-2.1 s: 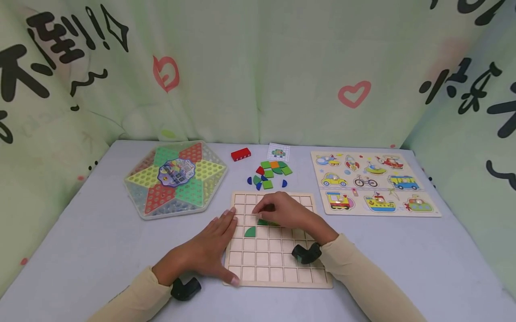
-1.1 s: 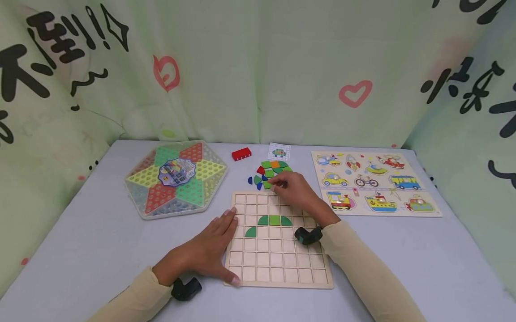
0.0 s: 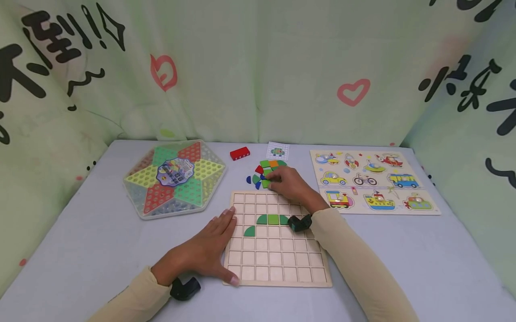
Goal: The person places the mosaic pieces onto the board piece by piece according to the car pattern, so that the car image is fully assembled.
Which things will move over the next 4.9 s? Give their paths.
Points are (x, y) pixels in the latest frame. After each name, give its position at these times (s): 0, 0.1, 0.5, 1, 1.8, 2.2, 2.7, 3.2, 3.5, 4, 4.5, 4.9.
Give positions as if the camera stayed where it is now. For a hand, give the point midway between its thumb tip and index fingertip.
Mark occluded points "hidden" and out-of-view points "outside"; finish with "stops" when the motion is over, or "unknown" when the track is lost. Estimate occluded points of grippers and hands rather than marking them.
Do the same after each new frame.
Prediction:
light green square tile: (266, 183) (266, 183) (270, 183) (271, 183) (275, 181) (271, 188) (265, 204) (263, 212) (261, 217) (260, 227) stops
right hand: (274, 181) (274, 182) (277, 183) (279, 181) (281, 178) (278, 184) (271, 200) (266, 208) (265, 213) (267, 223) stops

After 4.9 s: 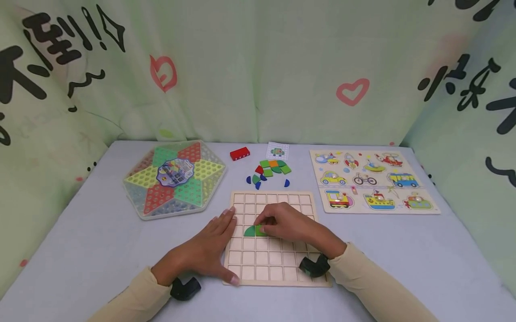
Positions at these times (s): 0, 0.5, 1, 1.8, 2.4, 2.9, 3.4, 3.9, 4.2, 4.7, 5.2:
right hand: (265, 227) (266, 227) (266, 226) (269, 210) (282, 184) (286, 169) (285, 163) (279, 161) (279, 161) (280, 164) (283, 167)

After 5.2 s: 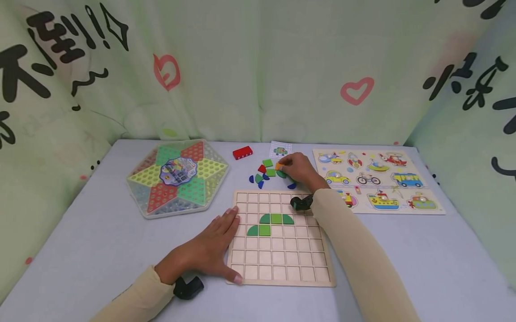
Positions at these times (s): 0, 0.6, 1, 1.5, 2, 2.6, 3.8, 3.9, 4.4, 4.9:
orange square tile: (279, 166) (280, 165) (283, 164) (283, 171) (282, 179) (281, 191) (277, 221) (277, 223) (276, 230) (276, 231)
right hand: (286, 166) (288, 163) (290, 163) (289, 169) (288, 176) (287, 189) (283, 218) (283, 219) (281, 226) (281, 226)

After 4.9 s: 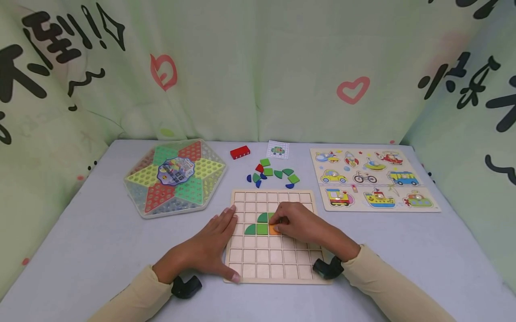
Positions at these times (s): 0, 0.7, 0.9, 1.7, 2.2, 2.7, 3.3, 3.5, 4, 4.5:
right hand: (278, 225) (286, 207) (289, 202) (292, 180) (293, 174) (282, 168) (272, 166) (270, 165) (265, 165) (263, 168)

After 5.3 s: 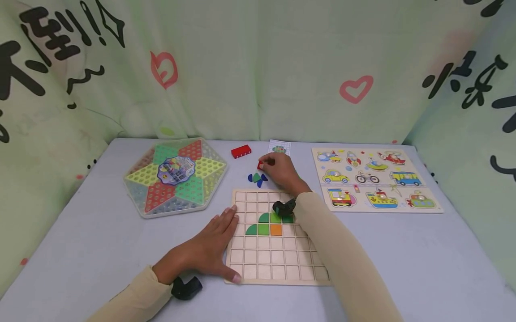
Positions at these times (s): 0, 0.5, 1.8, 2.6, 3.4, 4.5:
red quarter-circle tile: (260, 166) (270, 161) (276, 188) (286, 214) (289, 230) (288, 231)
right hand: (267, 164) (276, 158) (281, 185) (290, 210) (291, 226) (291, 225)

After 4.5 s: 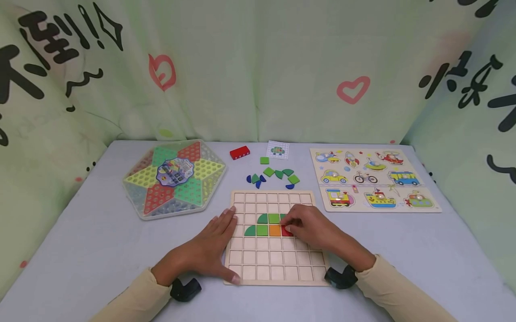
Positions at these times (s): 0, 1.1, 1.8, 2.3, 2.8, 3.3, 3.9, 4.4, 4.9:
right hand: (290, 225) (296, 196) (297, 175) (297, 167) (294, 169) (293, 171) (295, 168) (297, 165) (300, 168)

